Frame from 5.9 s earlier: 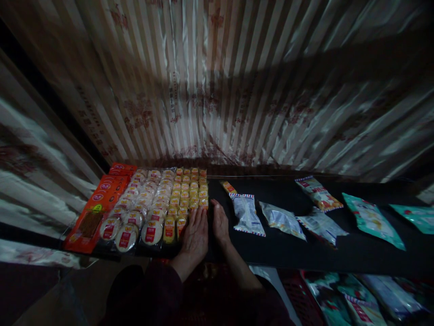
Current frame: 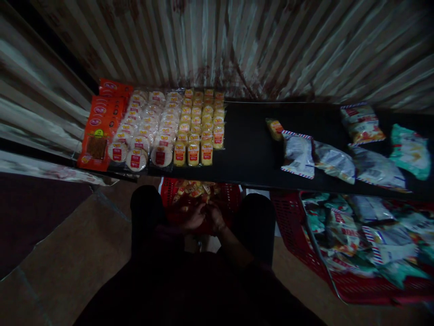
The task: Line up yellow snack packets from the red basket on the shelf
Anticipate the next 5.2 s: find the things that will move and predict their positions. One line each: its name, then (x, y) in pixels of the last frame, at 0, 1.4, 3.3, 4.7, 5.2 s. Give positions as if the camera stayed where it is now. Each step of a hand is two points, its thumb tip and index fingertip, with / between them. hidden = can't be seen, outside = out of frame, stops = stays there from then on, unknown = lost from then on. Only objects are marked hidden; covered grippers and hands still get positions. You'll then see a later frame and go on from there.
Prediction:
yellow snack packet with red label: hidden (204, 206) (196, 219) (213, 201) (218, 192)
right hand: (205, 204)/(204, 203) (205, 221)/(209, 208) (201, 221)/(198, 213) (216, 212)/(214, 203) (222, 204)/(220, 193)

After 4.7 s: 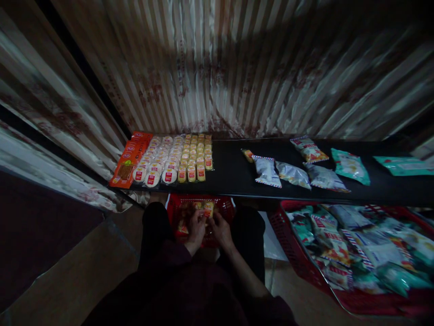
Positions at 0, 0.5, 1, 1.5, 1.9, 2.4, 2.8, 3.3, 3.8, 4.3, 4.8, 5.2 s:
yellow snack packet with red label: (209, 209) (211, 200) (215, 184) (215, 175) (215, 170) (212, 167) (210, 167) (210, 165) stops
left hand: (205, 216)/(206, 211) (207, 210)/(209, 202) (211, 195)/(213, 186) (214, 188)/(217, 180) (215, 184)/(218, 176) (213, 182)/(217, 173) (212, 185)/(216, 172) (209, 183)/(213, 171) (210, 182)/(212, 170) stops
right hand: (211, 215)/(210, 211) (213, 207)/(213, 201) (217, 190)/(217, 185) (217, 181)/(218, 177) (217, 175)/(217, 172) (215, 172)/(214, 169) (213, 171)/(212, 168) (213, 169)/(213, 167) (221, 160)/(219, 159) (214, 157)/(215, 156) (215, 150)/(213, 149) (219, 145)/(217, 146)

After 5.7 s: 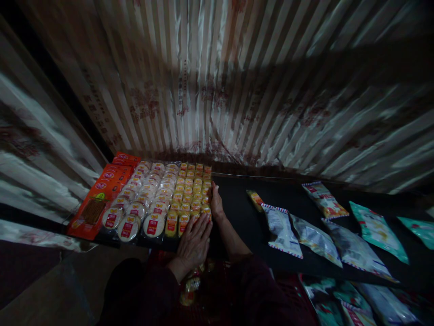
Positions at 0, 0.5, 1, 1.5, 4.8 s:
right hand: (218, 186)/(212, 181) (225, 189)/(217, 185) (222, 177)/(215, 175) (220, 176)/(213, 174) unknown

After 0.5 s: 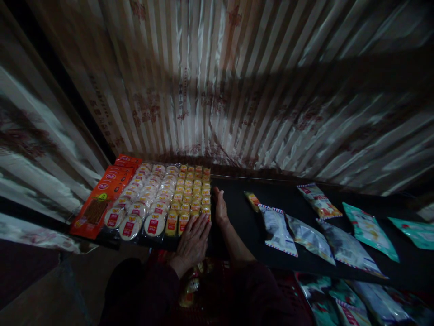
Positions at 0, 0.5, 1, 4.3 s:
right hand: (223, 190)/(216, 187) (220, 179)/(214, 177) (218, 178)/(211, 177) unknown

